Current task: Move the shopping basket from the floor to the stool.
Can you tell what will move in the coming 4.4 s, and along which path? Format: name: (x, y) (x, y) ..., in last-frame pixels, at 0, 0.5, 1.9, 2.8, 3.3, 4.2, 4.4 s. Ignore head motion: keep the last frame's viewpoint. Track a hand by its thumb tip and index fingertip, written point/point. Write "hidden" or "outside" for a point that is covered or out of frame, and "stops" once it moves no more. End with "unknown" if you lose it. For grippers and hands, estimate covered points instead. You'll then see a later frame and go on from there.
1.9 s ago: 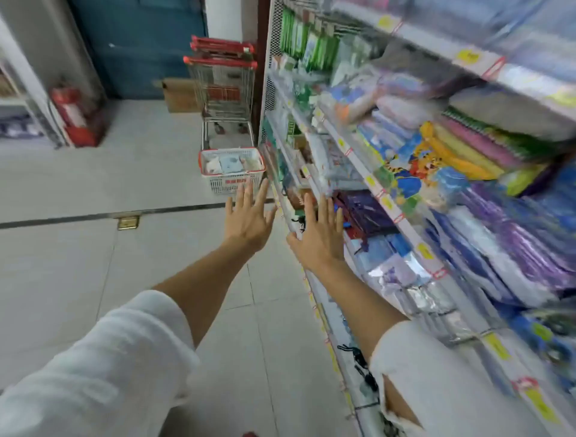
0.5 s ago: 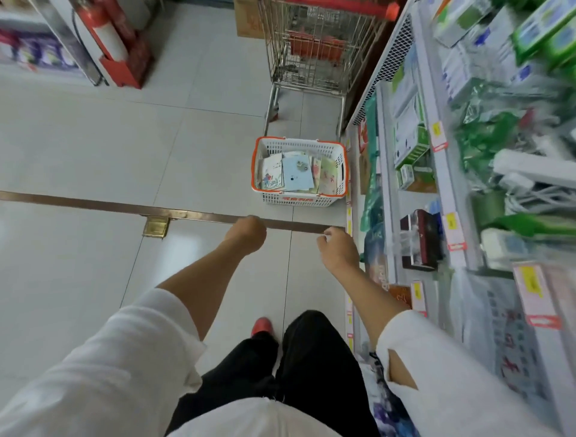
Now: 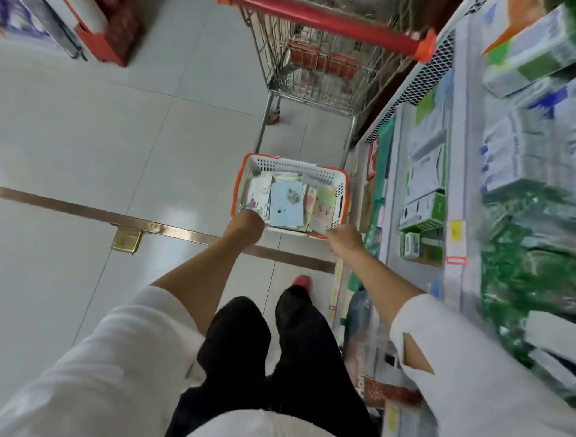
white shopping basket with orange handles: (291, 197) (291, 197) (292, 193) (276, 260) (254, 319) outside outside
light blue notebook: (287, 204) (287, 204) (288, 196) (271, 267) (244, 334) outside outside
white notebooks with leafy illustrated cover: (258, 195) (258, 195) (261, 186) (236, 250) (208, 305) outside outside
right hand: (329, 234)/(327, 242) (333, 194)/(336, 201) (310, 194)/(312, 198) (303, 266)/(301, 264) (284, 337)/(284, 337) outside outside

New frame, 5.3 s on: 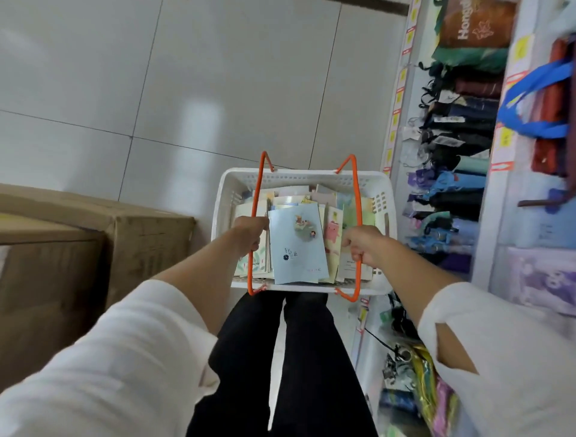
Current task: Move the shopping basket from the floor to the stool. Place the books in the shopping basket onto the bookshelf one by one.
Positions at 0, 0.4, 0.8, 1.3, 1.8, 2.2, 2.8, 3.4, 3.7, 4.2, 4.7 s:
white shopping basket with orange handles: (304, 232) (301, 278) (293, 321) (281, 335) (284, 325) (287, 323) (280, 325) stops
light blue notebook: (298, 244) (296, 298) (284, 346) (272, 360) (275, 347) stops
white notebooks with leafy illustrated cover: (253, 245) (249, 285) (242, 325) (236, 339) (240, 320) (242, 321) (244, 330) stops
left hand: (265, 233)/(263, 233) (262, 303)/(260, 303) (255, 356)/(254, 357) (242, 371)/(242, 372) (251, 356)/(250, 360) (247, 355)/(248, 360) (250, 342)/(252, 342) (285, 335)/(281, 338) (306, 328)/(303, 337) (292, 325)/(289, 333) (267, 323)/(266, 327)
right hand: (347, 248)/(344, 242) (347, 321)/(345, 311) (333, 384)/(331, 374) (314, 394)/(314, 390) (313, 378)/(310, 377) (314, 379)/(314, 378) (328, 363)/(326, 372) (326, 366)/(324, 360) (336, 353)/(334, 350) (327, 355)/(324, 351) (309, 362)/(306, 358)

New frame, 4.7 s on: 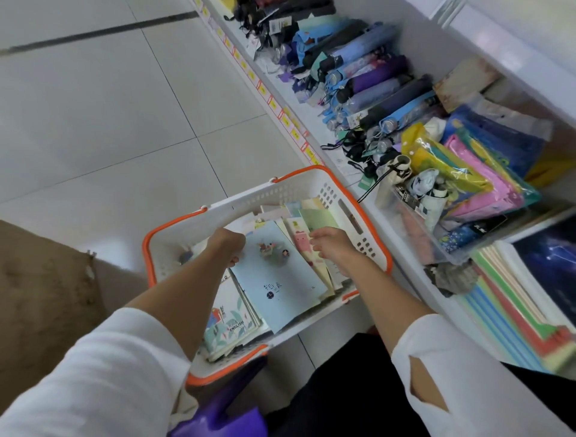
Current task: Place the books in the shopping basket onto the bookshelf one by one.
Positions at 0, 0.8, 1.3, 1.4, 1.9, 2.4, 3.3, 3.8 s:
light blue notebook: (276, 275) (280, 261) (280, 258) (284, 252) (318, 210) (498, 174) outside outside
left hand: (234, 248)/(235, 249) (237, 260)/(235, 262) (240, 265)/(247, 249) (243, 259)/(248, 236) (305, 209)/(308, 196) (476, 154)/(468, 156) outside outside
right hand: (316, 244)/(309, 240) (301, 258)/(300, 253) (305, 264)/(302, 253) (309, 258)/(305, 245) (353, 221)/(347, 193) (527, 204)/(542, 145) outside outside

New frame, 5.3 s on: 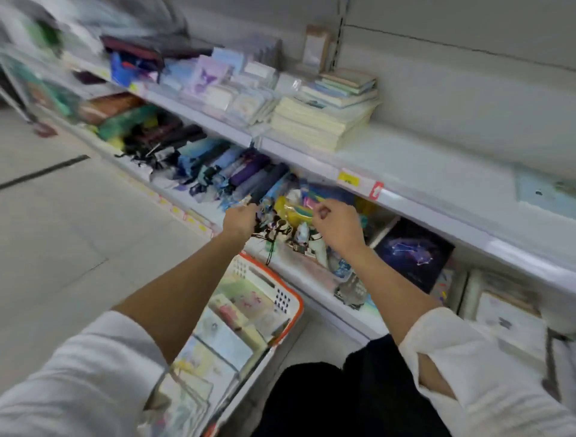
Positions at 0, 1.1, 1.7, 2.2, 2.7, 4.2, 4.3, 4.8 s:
white notebooks with leafy illustrated cover: (173, 404) (148, 418) (158, 386) (178, 373) (203, 323) (562, 198) stops
left hand: (254, 208)/(257, 220) (157, 401)/(149, 416) (128, 401)/(127, 406) (152, 378)/(148, 381) (184, 316)/(188, 303) (525, 202)/(529, 190) (527, 200)/(524, 181) (524, 214)/(520, 185)
right hand: (317, 217)/(315, 221) (196, 388)/(189, 370) (195, 380)/(198, 370) (220, 365)/(219, 366) (231, 324)/(232, 309) outside outside (575, 230)/outside

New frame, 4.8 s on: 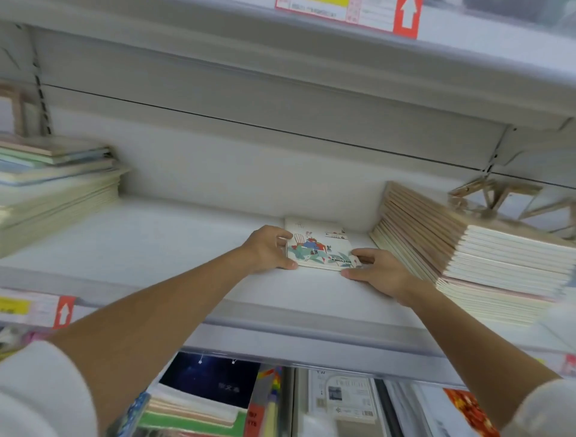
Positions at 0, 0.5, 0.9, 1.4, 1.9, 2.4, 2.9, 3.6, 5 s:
white notebooks with leafy illustrated cover: (320, 246) (320, 244) (300, 266) stops
left hand: (297, 271)/(289, 239) (292, 268)/(285, 237) (222, 256)/(220, 250) outside unknown
right hand: (341, 274)/(349, 255) (340, 273)/(347, 255) (300, 245)/(300, 228) outside outside unknown

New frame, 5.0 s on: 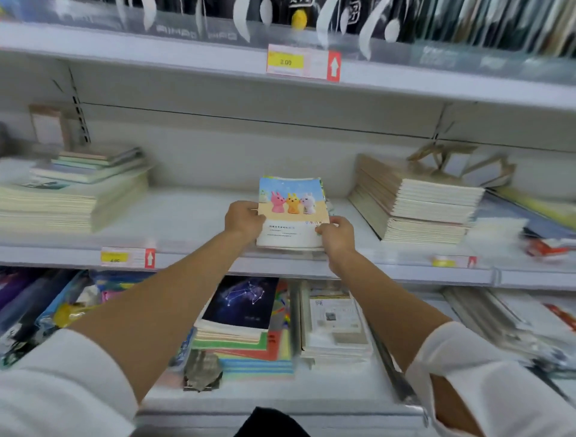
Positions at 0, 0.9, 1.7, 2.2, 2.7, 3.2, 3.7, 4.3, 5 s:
notebooks with three cartoon rabbits on the cover: (292, 213) (312, 211) (309, 204) (308, 203) (305, 202) (305, 202) hidden hidden hidden
left hand: (258, 220)/(264, 210) (300, 235)/(292, 212) (293, 219)/(286, 210) (291, 224)/(285, 205) (239, 220)/(238, 222) (25, 382)/(5, 400) outside outside outside
right hand: (321, 229)/(325, 219) (324, 236)/(335, 217) (321, 223)/(332, 212) (321, 220)/(330, 206) (282, 207)/(282, 204) (104, 348)/(100, 357) outside outside outside

